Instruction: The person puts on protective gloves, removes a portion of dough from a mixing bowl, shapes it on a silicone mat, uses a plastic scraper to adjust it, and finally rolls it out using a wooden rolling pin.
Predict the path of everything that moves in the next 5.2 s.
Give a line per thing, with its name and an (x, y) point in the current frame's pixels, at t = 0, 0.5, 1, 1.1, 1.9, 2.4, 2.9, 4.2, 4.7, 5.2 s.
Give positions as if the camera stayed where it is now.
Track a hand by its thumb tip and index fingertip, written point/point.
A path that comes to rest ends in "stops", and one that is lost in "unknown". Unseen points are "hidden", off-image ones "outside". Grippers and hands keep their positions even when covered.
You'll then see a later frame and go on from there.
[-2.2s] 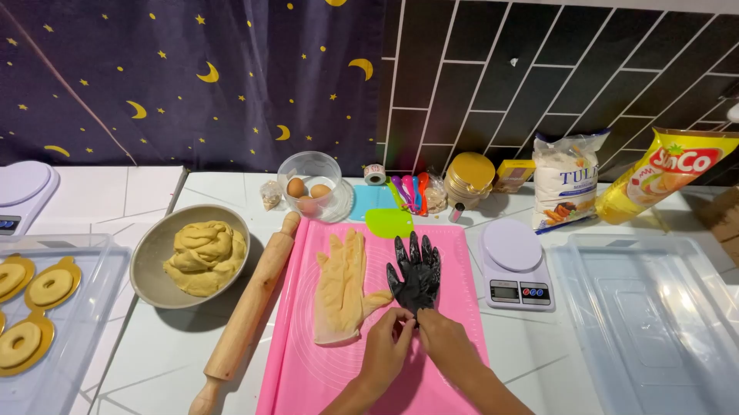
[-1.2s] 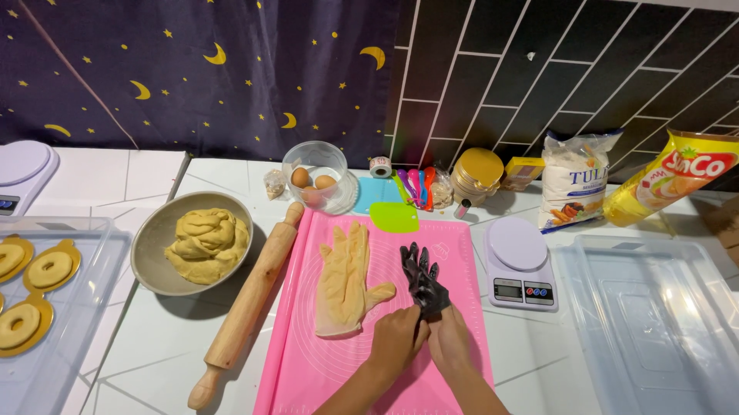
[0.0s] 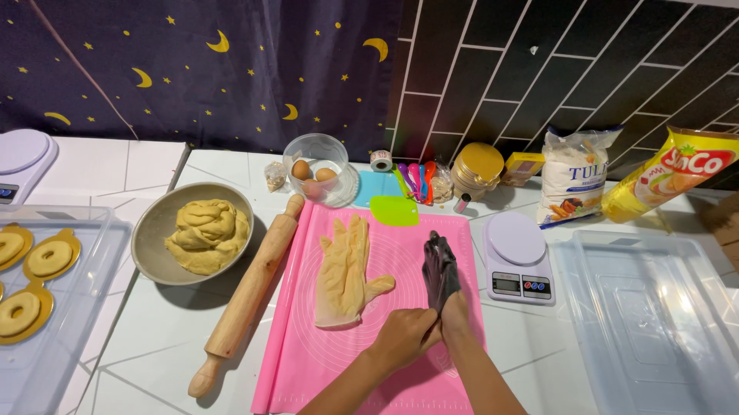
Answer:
left hand: (439, 322)/(426, 329) (436, 317)/(424, 326) (438, 318)/(428, 329) (437, 314)/(427, 323) (424, 309)/(420, 306) (430, 326)/(433, 307) (414, 300)/(423, 295) (440, 311)/(438, 315) (430, 314)/(422, 322) (420, 301)/(425, 297)
right hand: (456, 271)/(440, 262) (442, 276)/(427, 251) (459, 239)/(427, 222) (457, 237)/(416, 223) (468, 246)/(433, 225) (450, 242)/(420, 227) (402, 250)/(412, 232) (402, 251)/(406, 238) (434, 242)/(416, 233) (446, 243)/(428, 231)

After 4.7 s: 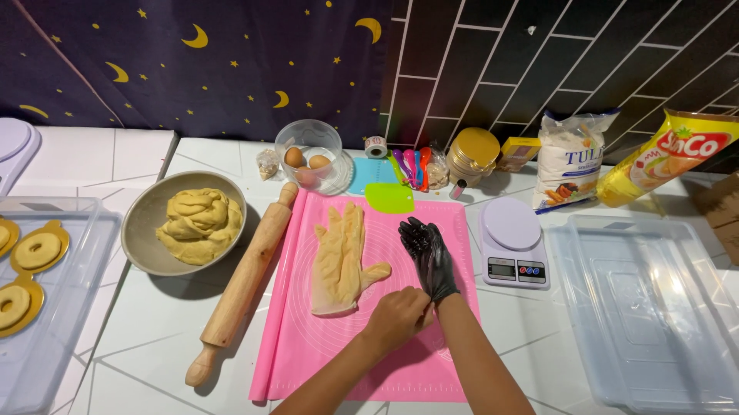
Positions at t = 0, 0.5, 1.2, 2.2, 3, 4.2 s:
black glove: (432, 261) (438, 257) (440, 266) (446, 256) (429, 255) (390, 319)
left hand: (425, 300)/(418, 308) (416, 288)/(421, 283) (432, 316)/(427, 313) (427, 294)/(420, 300) (456, 306)/(450, 301) (329, 302)/(325, 301)
right hand: (430, 229)/(412, 220) (442, 230)/(424, 218) (457, 229)/(433, 216) (462, 225)/(447, 213) (444, 224)/(425, 214) (355, 296)/(354, 288)

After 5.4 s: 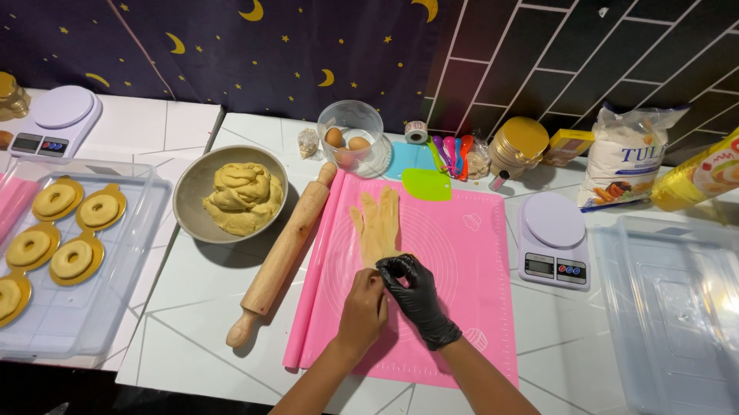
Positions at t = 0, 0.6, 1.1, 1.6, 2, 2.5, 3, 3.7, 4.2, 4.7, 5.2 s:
black glove: (420, 300) (413, 306) (412, 307) (413, 312) (412, 313) (420, 315) (426, 301) (418, 312) (413, 318) (411, 322) (439, 308)
cream latex glove: (378, 234) (377, 235) (376, 233) (377, 236) (376, 239) (380, 250) (381, 245) (378, 242) (378, 248) (377, 245) (377, 239)
left hand: (380, 288)/(386, 281) (382, 271)/(380, 263) (382, 264)/(381, 241) (375, 254)/(375, 238) (385, 260)/(375, 247) (394, 242)/(398, 243) (380, 247)/(388, 232) (375, 220)/(400, 231) (363, 224)/(393, 234) (368, 231)/(381, 223) (395, 237)/(391, 216)
right hand: (383, 271)/(381, 264) (379, 287)/(387, 276) (388, 282)/(389, 276) (387, 287)/(395, 297) (388, 291)/(397, 301) (383, 286)/(404, 295) (399, 276)/(410, 277) (394, 286)/(402, 296) (387, 294)/(393, 303) (380, 305)/(388, 309) (400, 277)/(404, 263)

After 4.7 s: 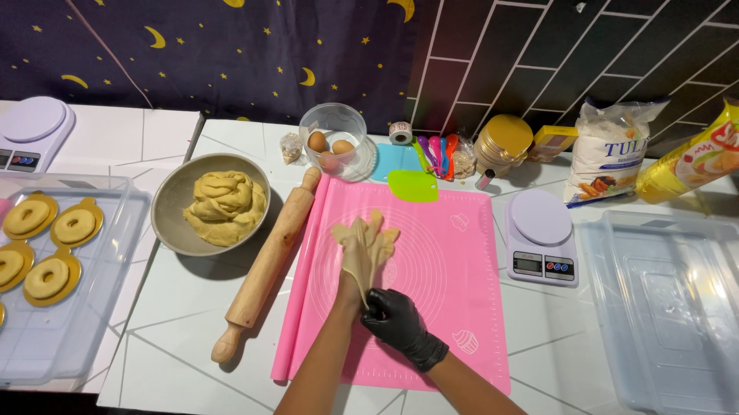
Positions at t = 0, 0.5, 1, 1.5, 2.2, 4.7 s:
black glove: (401, 326) (428, 311) (416, 301) (427, 327) (467, 302) (424, 325)
cream latex glove: (364, 249) (362, 244) (382, 244) (370, 247) (374, 267) (370, 255)
left hand: (354, 236)/(368, 227) (381, 241)/(376, 221) (406, 252)/(386, 225) (397, 247)/(403, 244) (416, 272)/(402, 244) (358, 251)/(372, 211)
right hand: (369, 310)/(377, 314) (388, 282)/(391, 267) (369, 279)/(376, 277) (399, 291)/(398, 284) (448, 255)/(446, 266) (389, 301)/(386, 298)

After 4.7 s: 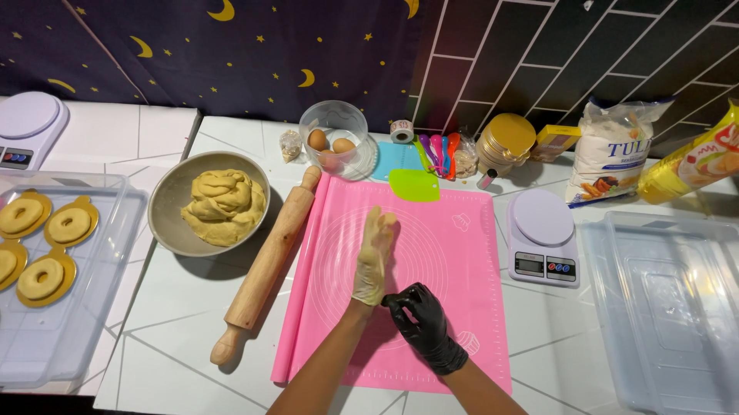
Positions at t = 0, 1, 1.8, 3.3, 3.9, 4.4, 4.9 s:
black glove: (427, 327) (403, 342) (473, 298) (465, 289) (469, 299) (428, 338) (419, 310)
cream latex glove: (373, 256) (369, 259) (370, 272) (372, 285) (373, 281) (383, 259) (400, 243)
left hand: (361, 252)/(375, 211) (330, 219)/(359, 205) (335, 225)/(390, 210) (369, 228)/(437, 267) (353, 237)/(418, 238) (352, 237)/(383, 213) (412, 218)/(415, 219)
right hand: (392, 302)/(389, 300) (365, 325)/(375, 335) (446, 256)/(444, 255) (451, 249)/(446, 242) (447, 261)/(448, 252) (390, 304)/(391, 295) (376, 277)/(385, 277)

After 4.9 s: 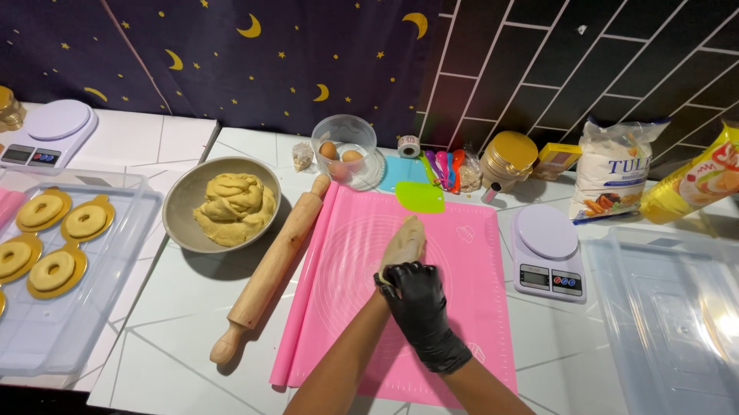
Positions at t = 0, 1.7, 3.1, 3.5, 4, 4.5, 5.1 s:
black glove: (421, 314) (428, 301) (426, 299) (426, 299) (424, 297) (416, 303) (419, 306)
cream latex glove: (403, 248) (374, 291) (379, 283) (380, 284) (369, 275) (367, 276) (357, 272)
left hand: (415, 224)/(418, 227) (376, 247)/(420, 233) (386, 259)/(397, 225) (383, 259)/(392, 226) (359, 243)/(372, 213) (352, 241)/(376, 219) (336, 234)/(367, 208)
right hand: (379, 280)/(388, 280) (395, 266)/(393, 254) (398, 266)/(400, 260) (399, 266)/(398, 258) (394, 266)/(396, 252) (389, 272)/(387, 265) (388, 278)/(387, 283)

